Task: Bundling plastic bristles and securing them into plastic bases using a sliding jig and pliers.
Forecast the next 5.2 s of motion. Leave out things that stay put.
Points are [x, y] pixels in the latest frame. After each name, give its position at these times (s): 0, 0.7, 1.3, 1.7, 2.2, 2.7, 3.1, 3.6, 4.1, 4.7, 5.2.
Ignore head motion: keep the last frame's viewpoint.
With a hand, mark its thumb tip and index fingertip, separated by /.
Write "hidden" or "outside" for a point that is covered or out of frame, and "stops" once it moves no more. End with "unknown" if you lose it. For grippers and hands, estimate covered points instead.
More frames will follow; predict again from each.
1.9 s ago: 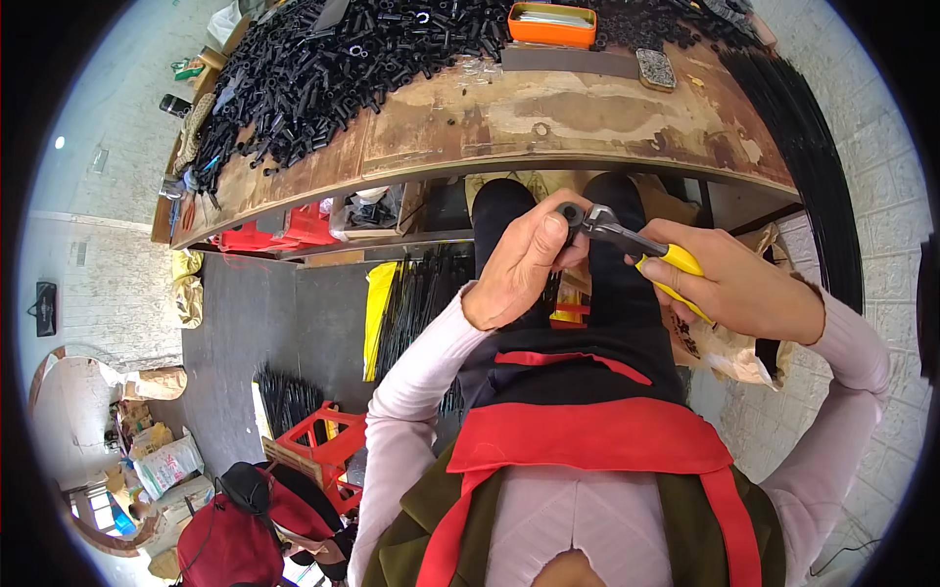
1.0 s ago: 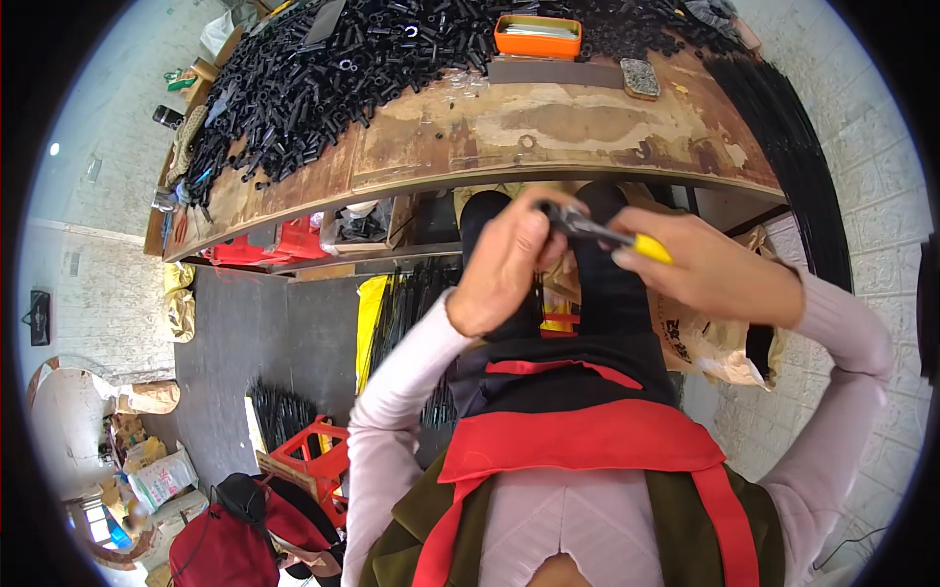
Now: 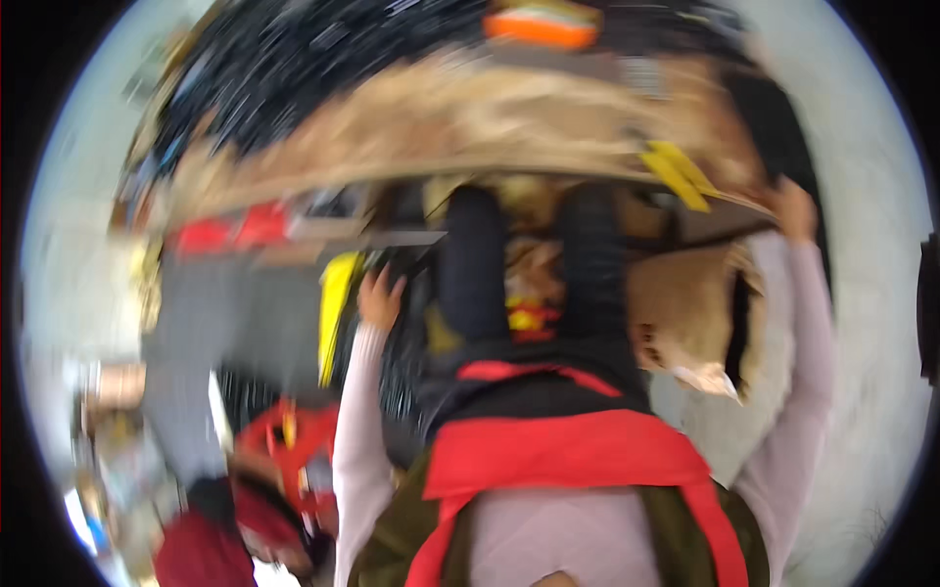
bundle of thin black rods: hidden [829, 135] [767, 19] [768, 95] [677, 19] [694, 43] [699, 75] [646, 34] [584, 32] [559, 94] [581, 116]
a few thin black rods: hidden hidden hidden hidden hidden hidden [767, 212] [799, 172] [639, 3] hidden hidden
left hand: [399, 281]/[388, 266] [369, 282]/[371, 269] [692, 135]/[699, 126] [779, 123]/[776, 144] [700, 14]/[708, 24] [708, 65]/[710, 77] [714, 94]/[720, 95] [651, 69]/[669, 81] [610, 57]/[624, 57] [544, 151]/[595, 145] [583, 154]/[615, 123]
right hand: [776, 186]/[783, 188] [817, 149]/[809, 139] [776, 15]/[770, 26] [766, 4]/[733, 8] [741, 128]/[745, 128] [739, 122]/[742, 125] [755, 172]/[759, 171] [792, 125]/[790, 130] outside unknown

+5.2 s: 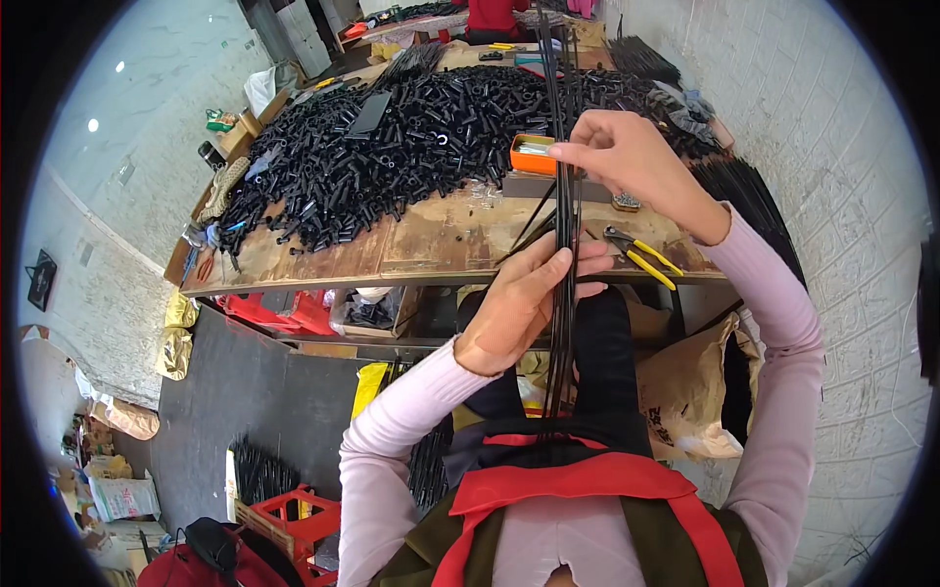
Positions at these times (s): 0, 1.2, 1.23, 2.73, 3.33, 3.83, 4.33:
bundle of thin black rods: [566, 227] [556, 212] [561, 211] [553, 209] [565, 220] [575, 229] [572, 251]
left hand: [566, 249]/[588, 229] [568, 228]/[585, 224] [568, 221]/[586, 217] [552, 197]/[573, 198] [572, 217]/[595, 223] [591, 238]/[604, 245] [566, 231]/[600, 242]
right hand: [557, 149]/[585, 164] [596, 113]/[577, 135] [604, 99]/[578, 115] [546, 105]/[520, 110] [563, 118]/[525, 121] [577, 87]/[528, 115] [585, 140]/[545, 150]

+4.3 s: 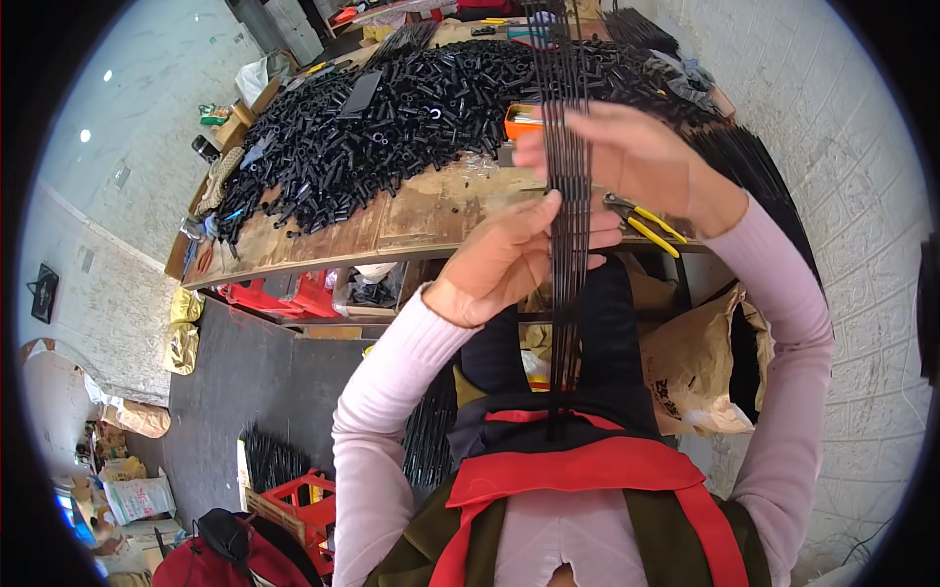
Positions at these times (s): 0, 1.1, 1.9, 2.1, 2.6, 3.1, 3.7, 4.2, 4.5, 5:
bundle of thin black rods: [568, 213] [551, 215] [553, 179] [555, 176] [556, 170] [553, 167] [549, 197] [549, 198] [546, 202] [544, 204]
thin silver wire: hidden hidden hidden hidden hidden [549, 107] [560, 147] [563, 150] [570, 149] [562, 152]
left hand: [561, 191]/[598, 203] [499, 155]/[509, 147] [556, 201]/[558, 188] [556, 201]/[560, 186] [580, 217]/[586, 169] [567, 179]/[568, 150] [554, 163]/[561, 152] [557, 166]/[564, 153] [548, 164]/[555, 151] [544, 168]/[553, 153]
right hand: [576, 98]/[536, 111] [539, 238]/[527, 234] [587, 201]/[583, 193] [591, 186]/[594, 184] [543, 123]/[545, 123] [566, 112]/[562, 107] [608, 172]/[575, 147] [594, 167]/[577, 148] [609, 163]/[591, 140] [599, 163]/[584, 147]

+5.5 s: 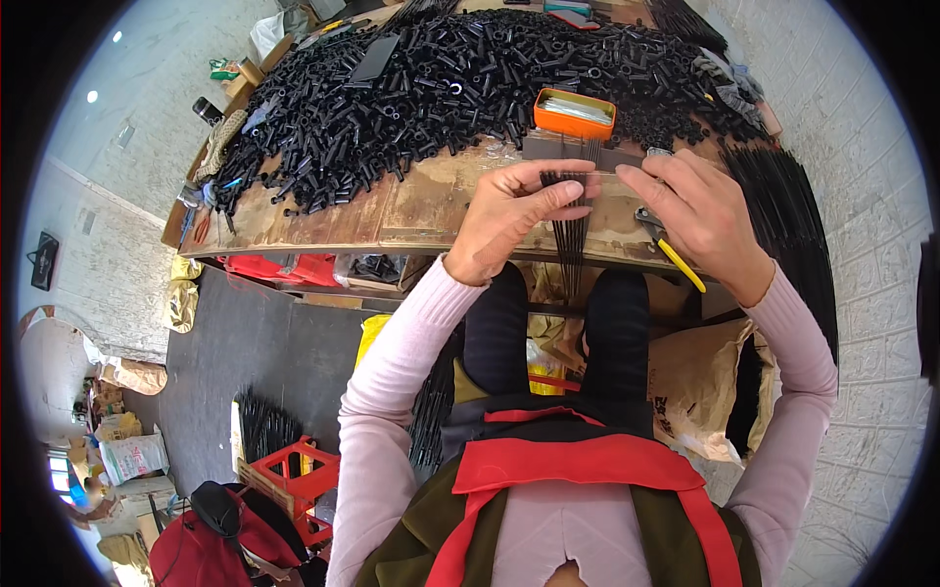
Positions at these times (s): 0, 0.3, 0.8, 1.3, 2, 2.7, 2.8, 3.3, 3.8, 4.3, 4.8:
bundle of thin black rods: [568, 230] [571, 233] [572, 230] [576, 209] [575, 220] [569, 220] [568, 220] [569, 213] stops
thin silver wire: [602, 172] [594, 173] [597, 178] [578, 212] [595, 310] [593, 304] [593, 306] [609, 279] [614, 272] stops
left hand: [576, 189]/[589, 169] [578, 190]/[592, 170] [583, 196]/[593, 170] [583, 254]/[590, 230] [552, 266]/[593, 226] [556, 266]/[589, 220] [553, 262]/[589, 221] [561, 251]/[595, 218] [564, 269]/[599, 215] [559, 280]/[600, 214] [565, 274]/[597, 215]
right hand: [658, 201]/[634, 171] [636, 196]/[619, 172] [648, 193]/[623, 162] [634, 185]/[626, 175] [577, 113]/[581, 112] [602, 156]/[588, 141] [600, 156]/[587, 141] [596, 147]/[587, 138] [598, 144]/[595, 137] [592, 142]/[588, 136] [582, 133]/[580, 129]

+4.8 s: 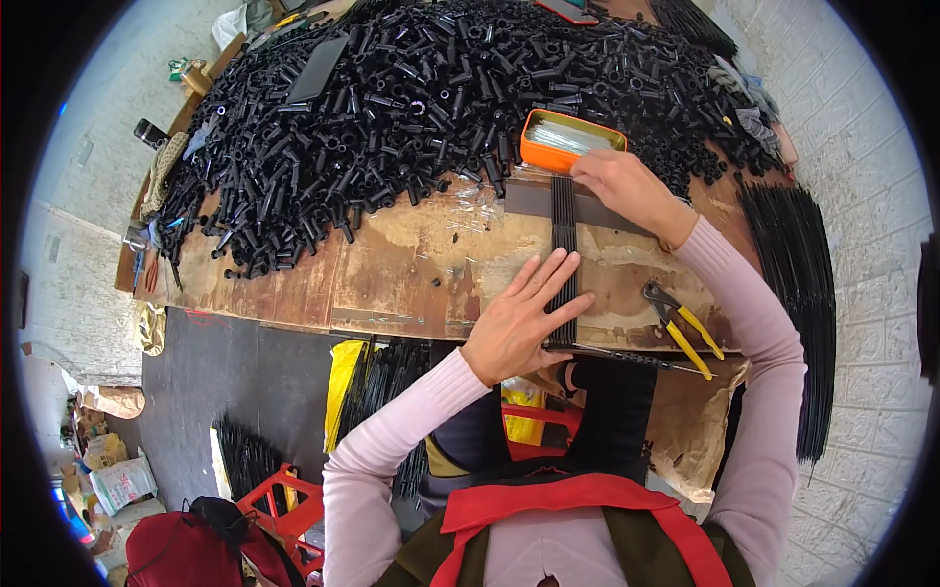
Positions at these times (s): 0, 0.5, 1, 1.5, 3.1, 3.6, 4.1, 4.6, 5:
bundle of thin black rods: [562, 279] [566, 283] [558, 357] [557, 358] [557, 362] [558, 361] [559, 361] [554, 354] [680, 263]
thin silver wire: [620, 357] [626, 365] [549, 522] [542, 526] [551, 526] [555, 526] [567, 524] [569, 479] hidden
thin silver wire: [562, 175] [568, 182] [574, 189] [567, 190] [574, 190] [575, 189] [560, 188] [557, 194] [546, 403]
left hand: [554, 354]/[599, 294] [555, 353]/[599, 303] [529, 347]/[591, 315] [530, 346]/[591, 315] [531, 347]/[591, 314] [531, 347]/[592, 313] [532, 353]/[587, 313] [523, 284]/[551, 244] [597, 224]/[621, 207]
right hand: [584, 173]/[582, 166] [586, 130]/[584, 130] [627, 209]/[603, 188] [619, 207]/[596, 187] [622, 205]/[605, 190] [616, 200]/[607, 190] [592, 189]/[585, 180] [606, 394]/[565, 316] [680, 286]/[648, 290]

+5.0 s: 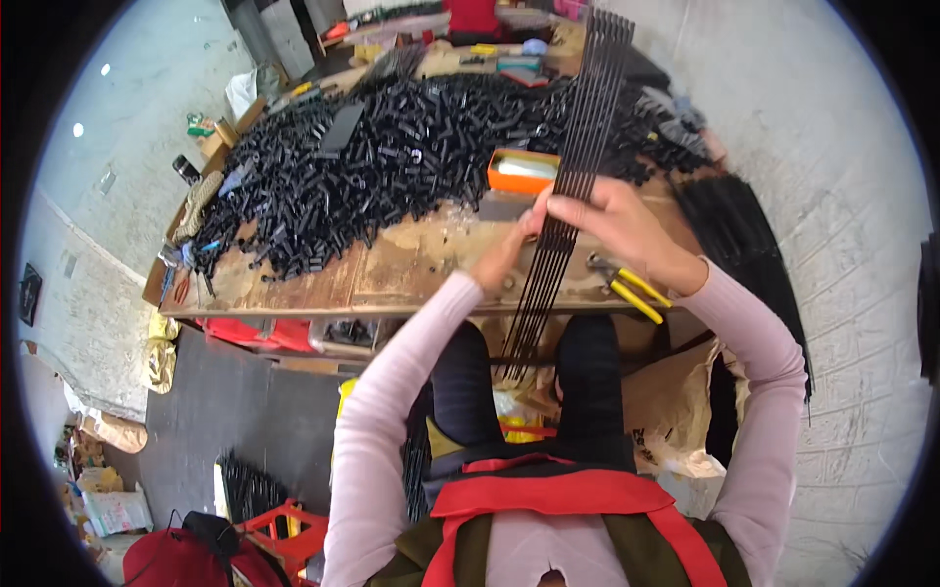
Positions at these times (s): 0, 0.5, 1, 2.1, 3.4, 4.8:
bundle of thin black rods: [568, 205] [553, 209] [641, 303] [566, 362] [529, 347] [529, 475]
thin silver wire: [613, 16] [644, 178] [613, 470] hidden hidden [513, 373]
left hand: [531, 218]/[552, 208] [545, 323]/[547, 334] [547, 336]/[554, 311] [535, 441]/[531, 437] [379, 258]/[382, 240] [468, 369]/[476, 363]
right hand: [554, 204]/[541, 216] [614, 231]/[630, 170] [619, 76]/[603, 126] [552, 379]/[543, 382] [528, 341]/[523, 345] [505, 419]/[501, 417]

